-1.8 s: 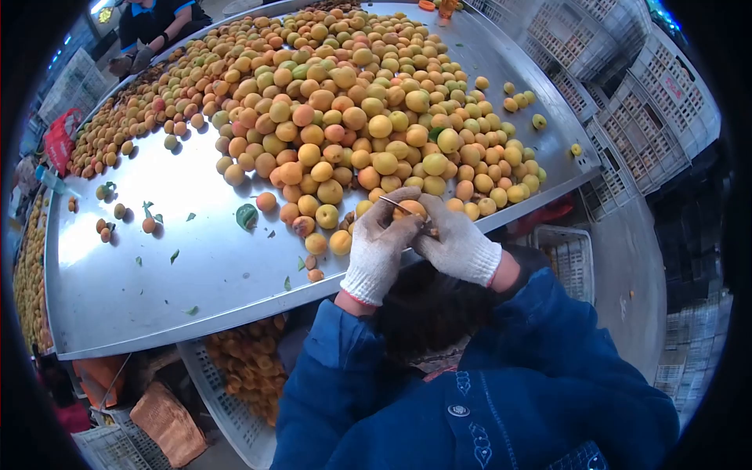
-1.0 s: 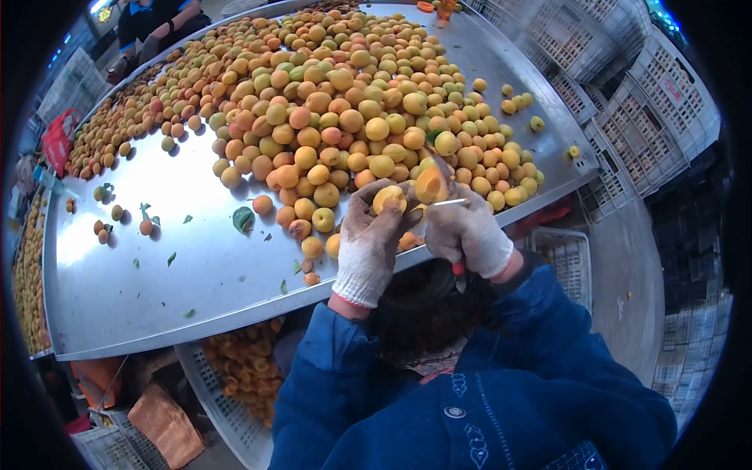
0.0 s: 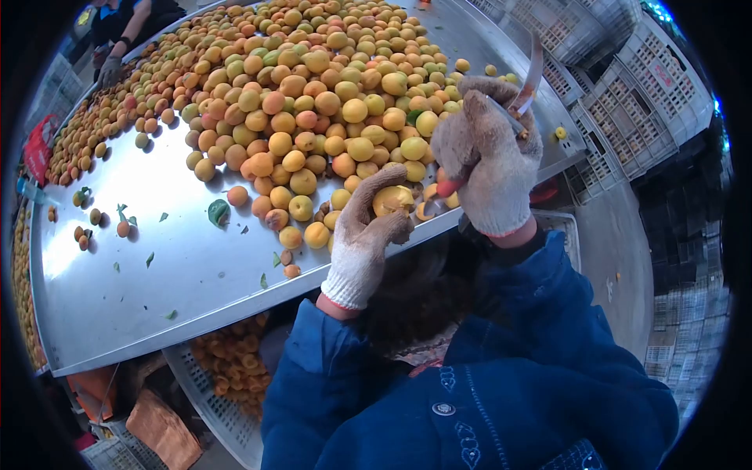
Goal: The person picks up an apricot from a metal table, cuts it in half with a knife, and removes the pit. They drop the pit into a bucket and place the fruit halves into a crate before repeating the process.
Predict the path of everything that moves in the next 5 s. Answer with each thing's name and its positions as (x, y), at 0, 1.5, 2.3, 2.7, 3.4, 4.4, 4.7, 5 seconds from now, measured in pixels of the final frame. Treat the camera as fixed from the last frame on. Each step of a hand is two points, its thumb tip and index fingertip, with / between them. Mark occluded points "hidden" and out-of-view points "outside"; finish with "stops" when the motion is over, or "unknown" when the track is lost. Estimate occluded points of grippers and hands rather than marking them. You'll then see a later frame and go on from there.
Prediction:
red-handled curved knife: (508, 117) (416, 161) (489, 121) (491, 135) (497, 134) (461, 145) (466, 130) (465, 121)
yellow-orange apricot: (394, 202) (378, 186) (390, 200) (390, 200) (392, 206) (389, 207) (391, 209) (397, 208)
left hand: (404, 218)/(401, 176) (370, 190)/(372, 168) (401, 203)/(387, 182) (408, 207)/(396, 182) (408, 212)/(398, 185) (408, 215)/(396, 188) (408, 217)/(397, 193) (413, 218)/(403, 192)
right hand: (472, 102)/(464, 88) (382, 180)/(390, 160) (437, 114)/(446, 80) (426, 131)/(442, 89) (451, 127)/(455, 83) (411, 136)/(426, 106) (406, 131)/(419, 104) (430, 106)/(429, 102)

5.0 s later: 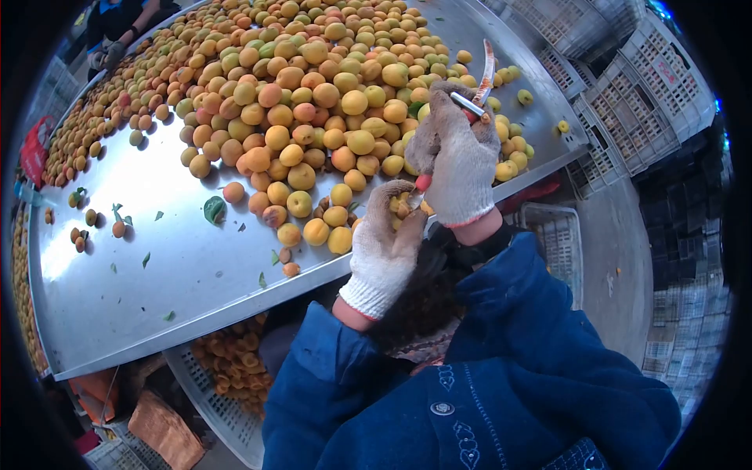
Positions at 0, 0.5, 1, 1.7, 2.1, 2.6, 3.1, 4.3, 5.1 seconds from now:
red-handled curved knife: (472, 114) (471, 124) (487, 126) (454, 148) (498, 132) (544, 144) (537, 132) stops
yellow-orange apricot: (401, 204) (406, 205) (416, 205) (418, 192) (407, 195) (409, 196) (376, 229) hidden hidden
left hand: (417, 214)/(406, 187) (425, 217)/(415, 186) (430, 217)/(422, 191) (420, 194)/(417, 180) (379, 168)/(409, 182) (419, 203)/(419, 178) (362, 200)/(363, 187) (414, 194)/(408, 180) (451, 194)/(437, 176)
right hand: (436, 97)/(435, 94) (445, 104)/(450, 126) (463, 108)/(457, 120) (443, 119)/(454, 147) (497, 100)/(497, 121) (551, 119)/(543, 118) (543, 116)/(534, 114) (532, 118)/(523, 125) (536, 120)/(526, 124)

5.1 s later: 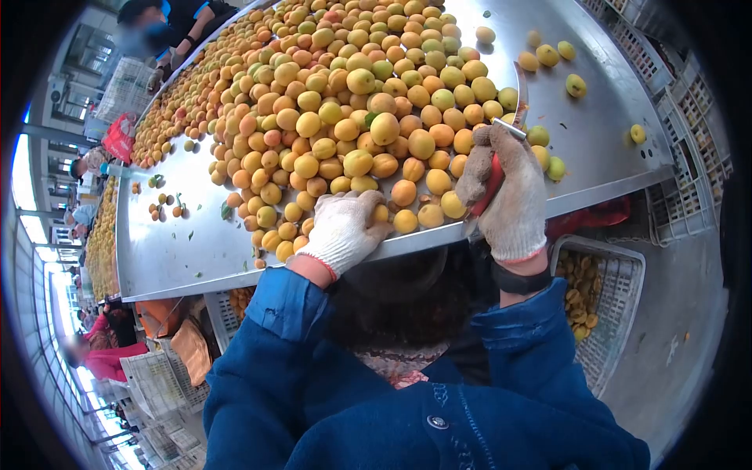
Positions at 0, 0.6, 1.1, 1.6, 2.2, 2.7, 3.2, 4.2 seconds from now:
red-handled curved knife: (505, 143) (505, 141) (495, 141) (455, 140) (376, 155) (292, 180) (279, 198) (241, 211)
orange apricot: (403, 192) (404, 192) (406, 191) (404, 193) (300, 198) (283, 193) (278, 197) (258, 212)
left hand: (386, 226)/(379, 202) (402, 201)/(400, 169) (404, 204)/(395, 183) (405, 207)/(395, 185) (296, 211)/(296, 189) (253, 193)/(280, 171) (253, 201)/(271, 182) (231, 219)/(244, 207)
right hand: (498, 130)/(484, 137) (492, 131)/(482, 136) (481, 129)/(474, 135) (443, 132)/(435, 143) (368, 142)/(357, 157) (283, 196)/(287, 187) (275, 221)/(283, 185) (236, 230)/(247, 204)

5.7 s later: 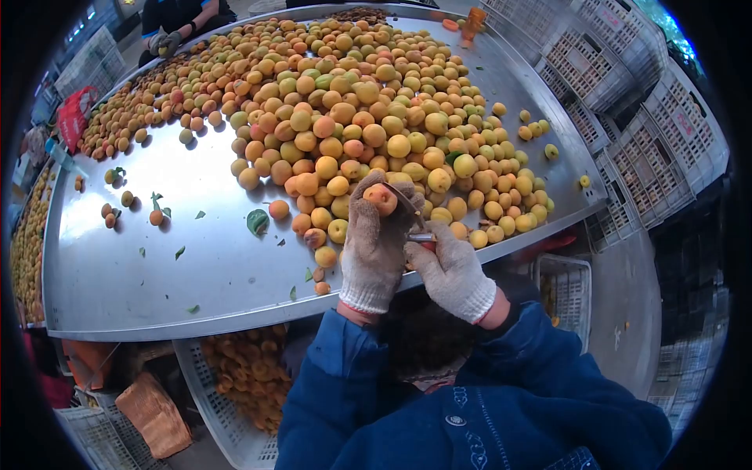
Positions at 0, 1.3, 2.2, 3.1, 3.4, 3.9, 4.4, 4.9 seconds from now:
red-handled curved knife: (421, 226) (408, 229) (407, 229) (391, 229) (401, 229) (401, 232) (406, 234) (396, 229)
left hand: (359, 205)/(379, 177) (369, 203)/(400, 193) (358, 200)/(395, 195) (349, 202)/(380, 192) (346, 204)/(382, 187) (360, 201)/(391, 198) (361, 200)/(390, 193) (342, 199)/(382, 195)
right hand: (411, 252)/(413, 237) (397, 256)/(406, 240) (401, 255)/(406, 233) (385, 254)/(397, 230) (396, 253)/(405, 230) (390, 258)/(394, 235) (396, 254)/(406, 233) (386, 251)/(393, 223)

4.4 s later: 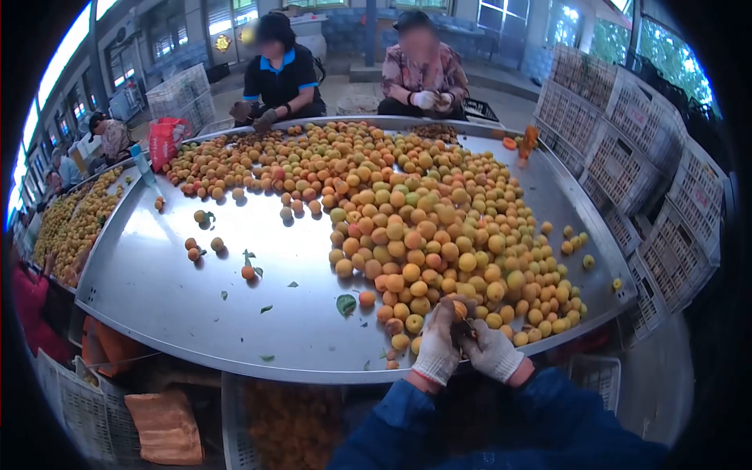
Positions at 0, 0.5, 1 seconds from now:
red-handled curved knife: (468, 328) (461, 324) (448, 324)
orange apricot: (457, 310) (447, 309) (434, 311)
left hand: (443, 300)/(462, 297) (429, 297)/(455, 297) (420, 296)/(445, 302)
right hand: (459, 342)/(467, 328) (451, 339)/(459, 319) (443, 337)/(442, 333)

